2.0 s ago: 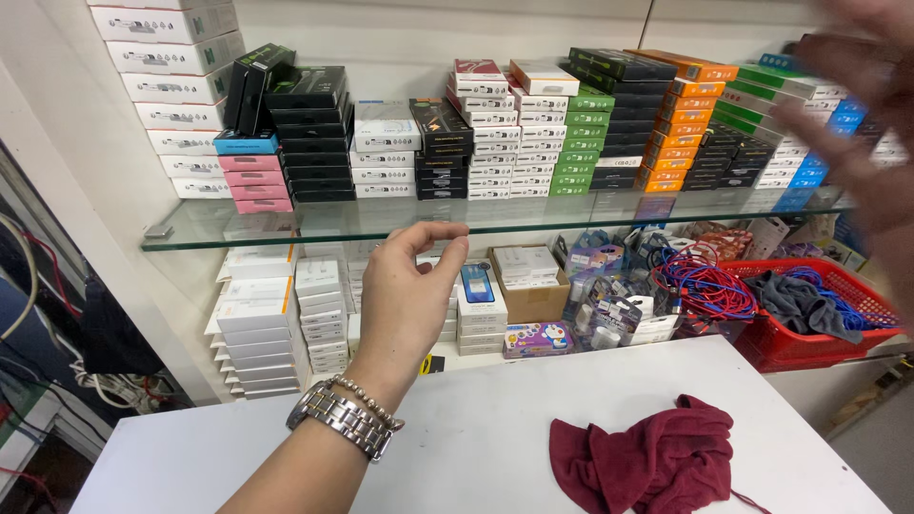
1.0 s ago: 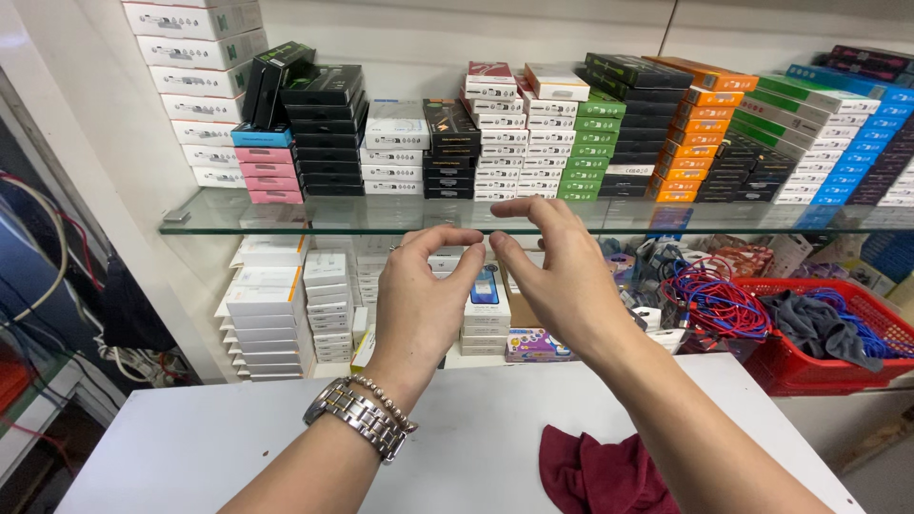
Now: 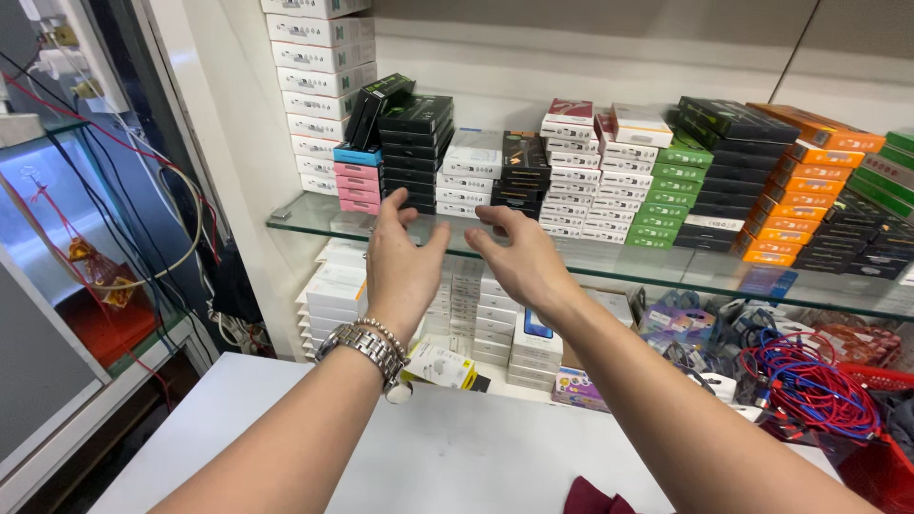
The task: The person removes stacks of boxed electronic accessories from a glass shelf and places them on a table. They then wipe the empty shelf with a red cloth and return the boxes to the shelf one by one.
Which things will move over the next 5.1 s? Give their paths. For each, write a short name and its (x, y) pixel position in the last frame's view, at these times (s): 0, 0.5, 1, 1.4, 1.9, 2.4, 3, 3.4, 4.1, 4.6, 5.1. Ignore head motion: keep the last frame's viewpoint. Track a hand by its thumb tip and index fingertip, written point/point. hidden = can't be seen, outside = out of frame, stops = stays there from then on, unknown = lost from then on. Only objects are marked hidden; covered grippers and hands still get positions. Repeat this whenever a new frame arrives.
stack of pink boxes topped by a black and blue cable box: (358, 178) (358, 178) (358, 178) (358, 178) (358, 178) (367, 180) (361, 193) (351, 223) (412, 353) (466, 444) (464, 422)
pair of black and green cable boxes: (376, 110) (376, 110) (372, 104) (410, 79) (401, 99) stops
left hand: (444, 226)/(400, 193) (389, 155)/(346, 119) (383, 151)/(358, 105) (409, 121)/(404, 70) (330, 157)/(326, 152) (343, 179)/(368, 202) (343, 163)/(371, 181) (317, 199)/(351, 216) (370, 359)/(403, 371) (430, 456)/(455, 484) (354, 330)/(373, 343)
right hand: (468, 234)/(481, 209) (402, 147)/(423, 133) (390, 121)/(404, 116) (440, 81)/(448, 87) (476, 164)/(469, 172) (401, 195)/(391, 215) (381, 173)/(370, 208) (364, 208)/(358, 234) (425, 371)/(406, 387) (481, 478)/(457, 486) (456, 333)/(483, 325)

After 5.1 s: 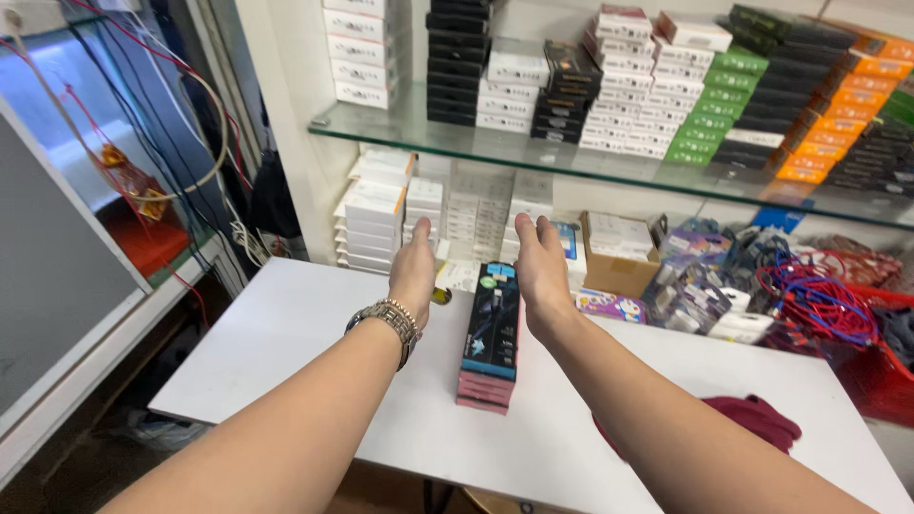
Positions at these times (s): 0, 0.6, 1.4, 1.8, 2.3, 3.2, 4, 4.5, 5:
stack of white and orange 20W charger boxes: (361, 43) (361, 43) outside outside outside outside stops
left hand: (421, 218)/(429, 239) (327, 79)/(352, 101) outside outside outside outside outside outside outside
right hand: (523, 221)/(539, 222) (432, 113)/(430, 133) outside outside outside outside outside outside outside

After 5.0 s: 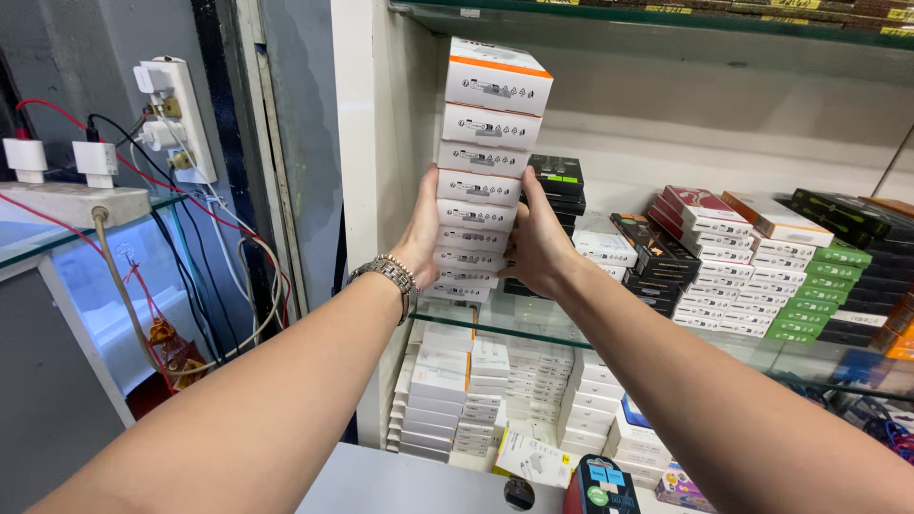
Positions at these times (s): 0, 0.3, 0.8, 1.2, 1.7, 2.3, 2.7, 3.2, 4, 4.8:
stack of white and orange 20W charger boxes: (480, 180) (479, 185) (476, 186) (479, 187) (482, 186) (522, 257) (522, 329) (513, 443) (521, 473) (521, 473)
left hand: (434, 164)/(498, 189) (436, 167)/(497, 187) (430, 157)/(494, 185) (430, 164)/(505, 204) (431, 164)/(510, 208) (463, 243)/(561, 282) (464, 350)/(514, 350) (452, 460)/(504, 468) (382, 473)/(397, 457) (411, 286)/(409, 292)
right hand: (529, 168)/(484, 197) (534, 171)/(486, 199) (531, 175)/(485, 198) (530, 179)/(486, 218) (532, 179)/(488, 219) (607, 264)/(516, 290) (618, 366)/(531, 360) (590, 486)/(537, 461) (596, 450)/(556, 440) (515, 284)/(518, 288)

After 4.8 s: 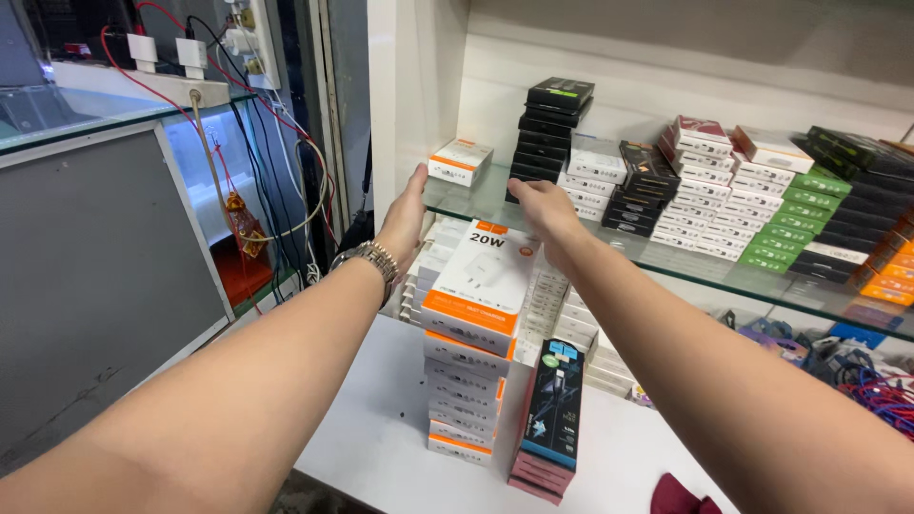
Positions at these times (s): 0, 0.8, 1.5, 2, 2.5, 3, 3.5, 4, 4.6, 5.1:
white and orange 20W charger box: (460, 161) (455, 153) (436, 143) (459, 157) (470, 144) (475, 160) (501, 221) (516, 269) (450, 204) (396, 320)
short stack of white and orange charger boxes: hidden hidden hidden hidden hidden hidden hidden (491, 348) (425, 299) (365, 392)
left hand: (423, 169)/(426, 186) (469, 172)/(462, 172) (456, 154)/(442, 160) (458, 165)/(461, 175) (464, 167)/(444, 167) (447, 159)/(451, 166) (451, 194)/(459, 206) (450, 230)/(455, 286) (393, 187)/(443, 240) (359, 295)/(391, 349)
right hand: (514, 182)/(521, 193) (490, 177)/(500, 190) (510, 171)/(508, 179) (489, 168)/(491, 183) (493, 165)/(493, 171) (506, 158)/(502, 177) (533, 207)/(532, 233) (581, 258)/(544, 309) (501, 208)/(463, 248) (438, 329)/(425, 341)

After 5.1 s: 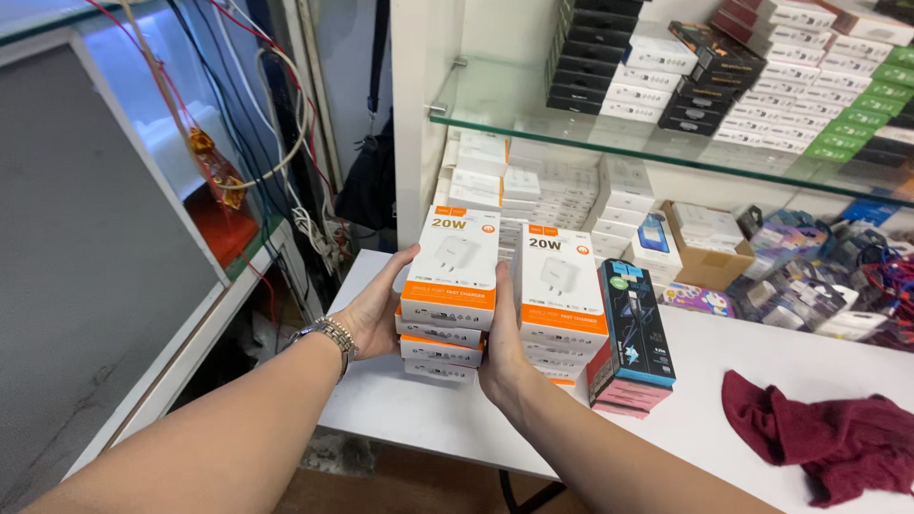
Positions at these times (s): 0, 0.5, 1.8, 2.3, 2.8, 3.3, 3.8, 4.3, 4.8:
stack of pink boxes topped by a black and blue cable box: (630, 340) (630, 340) (630, 340) (630, 340) (630, 340) (592, 342) (564, 332) stops
white and orange 20W charger box: (454, 264) (468, 273) (464, 285) stops
short stack of white and orange charger boxes: (443, 347) (455, 353) hidden (589, 352) (589, 352) (589, 352) (589, 352) hidden hidden
left hand: (410, 242)/(437, 292) (441, 258)/(444, 275) (588, 136)/(592, 151) (660, 227)/(623, 219) (658, 297)/(602, 276) (589, 280)/(568, 246) (577, 256)/(546, 229) (552, 120)/(526, 120) (556, 97)/(518, 78)
right hand: (506, 269)/(475, 279) (494, 258)/(497, 267) (618, 144)/(597, 169) (677, 249)/(655, 261) (674, 304)/(662, 333) (604, 321)/(576, 338) (624, 279)/(607, 295) (640, 135)/(617, 137) (598, 122)/(582, 119)

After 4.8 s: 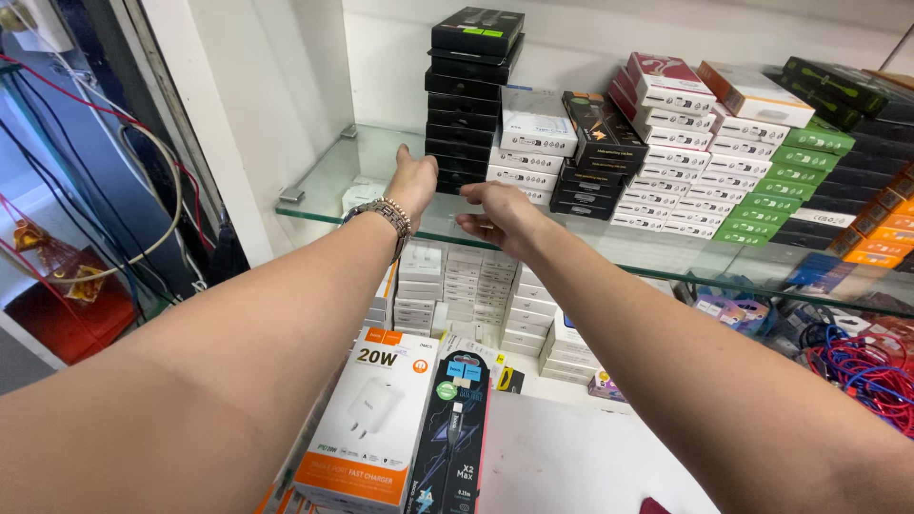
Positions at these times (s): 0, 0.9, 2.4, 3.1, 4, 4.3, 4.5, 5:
stack of black cable boxes: (467, 114) (462, 119) (417, 153) (613, 336) outside outside outside outside
pair of black and green cable boxes: (477, 34) (475, 34) (412, 54) (582, 177) (578, 411) (567, 405) (565, 417) (565, 417)
left hand: (432, 169)/(399, 148) (425, 155)/(428, 170) (374, 101)/(427, 142) (514, 244)/(550, 256) (499, 433)/(503, 414) (497, 442)/(499, 422) (473, 455)/(493, 435) (469, 411)/(488, 406)
right hand: (474, 196)/(461, 191) (482, 182)/(479, 186) (458, 118)/(422, 154) (619, 249)/(549, 274) (606, 458)/(556, 451) (605, 448)/(563, 440) (630, 412)/(597, 408) (613, 367)/(593, 372)

